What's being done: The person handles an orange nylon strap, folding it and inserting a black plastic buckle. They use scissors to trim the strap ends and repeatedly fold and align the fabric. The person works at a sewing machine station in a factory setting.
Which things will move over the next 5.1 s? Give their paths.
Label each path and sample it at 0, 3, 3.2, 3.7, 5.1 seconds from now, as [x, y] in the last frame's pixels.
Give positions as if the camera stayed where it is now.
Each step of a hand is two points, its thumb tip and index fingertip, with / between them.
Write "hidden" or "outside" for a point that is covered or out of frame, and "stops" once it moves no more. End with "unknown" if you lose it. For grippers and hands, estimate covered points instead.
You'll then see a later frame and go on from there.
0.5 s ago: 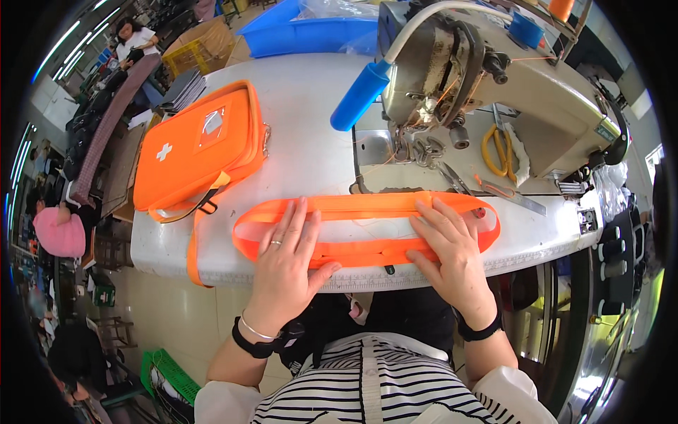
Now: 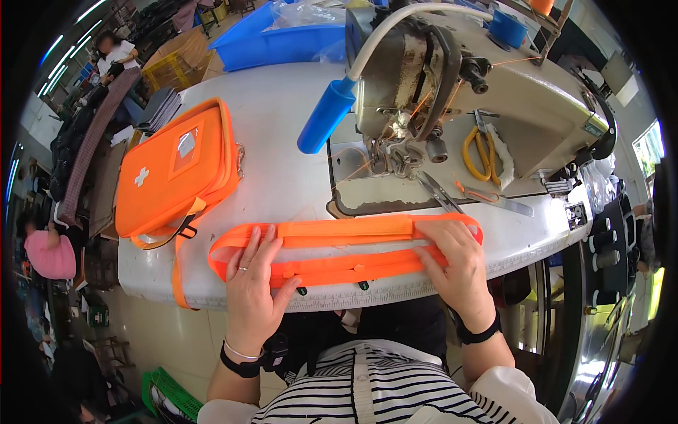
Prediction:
orange fabric strap loop with zipper: [347, 250] [281, 261] [278, 249] [202, 234] [295, 353]
left hand: [298, 278]/[279, 238] [198, 244]/[191, 233] [184, 253]/[175, 233] [116, 279]/[108, 246] [290, 356]/[276, 329]
right hand: [422, 249]/[424, 229] [402, 246]/[403, 228] [409, 234]/[403, 213] [529, 113]/[501, 107] [326, 363]/[272, 327]

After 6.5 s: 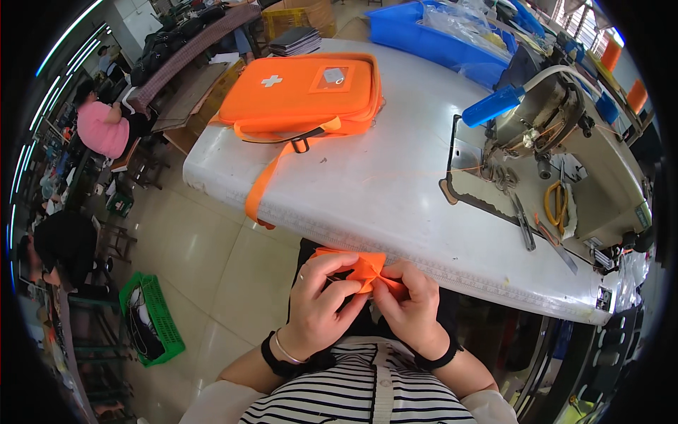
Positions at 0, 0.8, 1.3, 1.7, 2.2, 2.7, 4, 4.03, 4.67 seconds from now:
orange fabric strap loop with zipper: [366, 271] [380, 294] [380, 285] [346, 273] [361, 302] [355, 282] [383, 257] [380, 257] [390, 253]
left hand: [362, 290]/[352, 287] [365, 301]/[358, 300] [370, 296]/[359, 284] [339, 271]/[328, 254] [348, 304]/[366, 296] [345, 282]/[350, 269] [358, 277]/[345, 269] [358, 275]/[344, 268] [387, 260]/[379, 253]
right hand: [374, 282]/[382, 276] [400, 276]/[393, 255] [395, 284]/[393, 256] [347, 333]/[346, 315] [374, 310]/[365, 264] [365, 294]/[377, 279] [420, 245]/[419, 237] [421, 245]/[419, 238] [403, 248]/[399, 242]

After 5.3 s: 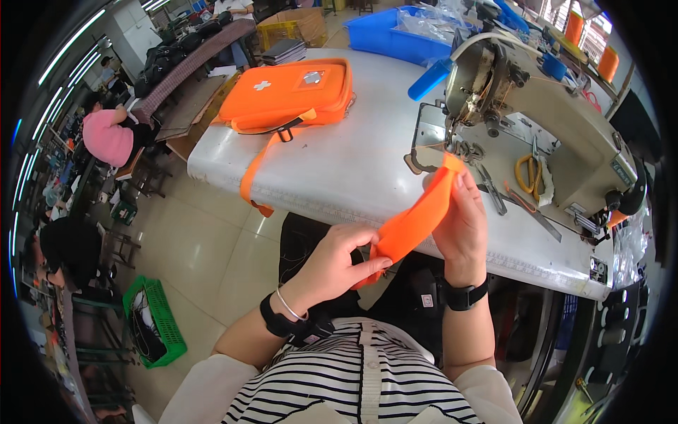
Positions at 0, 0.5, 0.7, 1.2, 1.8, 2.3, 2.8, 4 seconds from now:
orange fabric strap loop with zipper: [413, 225] [422, 229] [426, 215] [429, 204] [405, 196] [364, 226] [363, 229] [350, 216]
left hand: [383, 260]/[379, 250] [384, 268]/[407, 260] [390, 256]/[404, 245] [383, 237]/[393, 217] [364, 197]/[363, 178] [332, 228]/[335, 225] [325, 235]/[325, 230] [349, 202]/[352, 201]
right hand: [457, 176]/[446, 168] [476, 196]/[469, 183] [474, 184]/[465, 176] [478, 176]/[472, 175] [475, 182]/[470, 182] [429, 193]/[424, 174] [411, 185]/[400, 176] [357, 201]/[363, 194]

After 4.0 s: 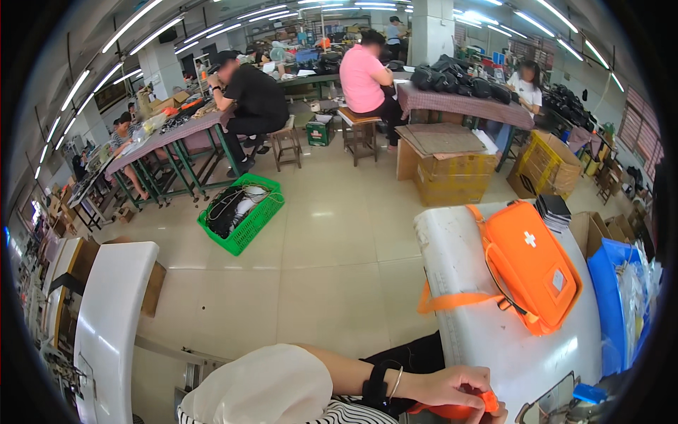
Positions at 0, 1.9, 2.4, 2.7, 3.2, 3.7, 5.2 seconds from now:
orange fabric strap loop with zipper: [466, 407] [469, 420] outside outside [463, 412] stops
left hand: [479, 405]/[479, 403] [478, 418]/outside outside outside [471, 409]/[474, 412] [471, 412]/[477, 412] [466, 414]/[476, 412]

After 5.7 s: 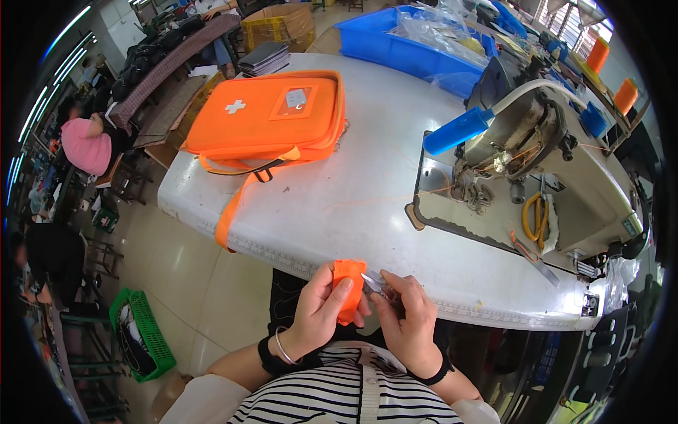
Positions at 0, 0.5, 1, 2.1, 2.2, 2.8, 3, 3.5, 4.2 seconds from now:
orange fabric strap loop with zipper: [347, 287] [348, 287] [349, 288] [324, 273] [317, 273] [292, 282] [289, 280] [284, 279] [306, 216]
metal thread snips: [378, 287] [377, 284] [377, 284] hidden hidden [320, 295] [303, 294] [294, 286] hidden
left hand: [346, 280]/[361, 268] [348, 283]/[359, 267] [348, 280]/[360, 268] [325, 274]/[329, 269] [320, 275]/[325, 268] [291, 287]/[303, 280] [286, 283]/[299, 279] [282, 278]/[297, 275] [305, 225]/[311, 219]
right hand: [376, 295]/[385, 274] [376, 295]/[385, 274] [376, 291]/[384, 272] [340, 285]/[350, 269] [333, 286]/[343, 270] [314, 300]/[318, 283] [300, 300]/[303, 282] [294, 292]/[294, 272] [370, 240]/[383, 212]

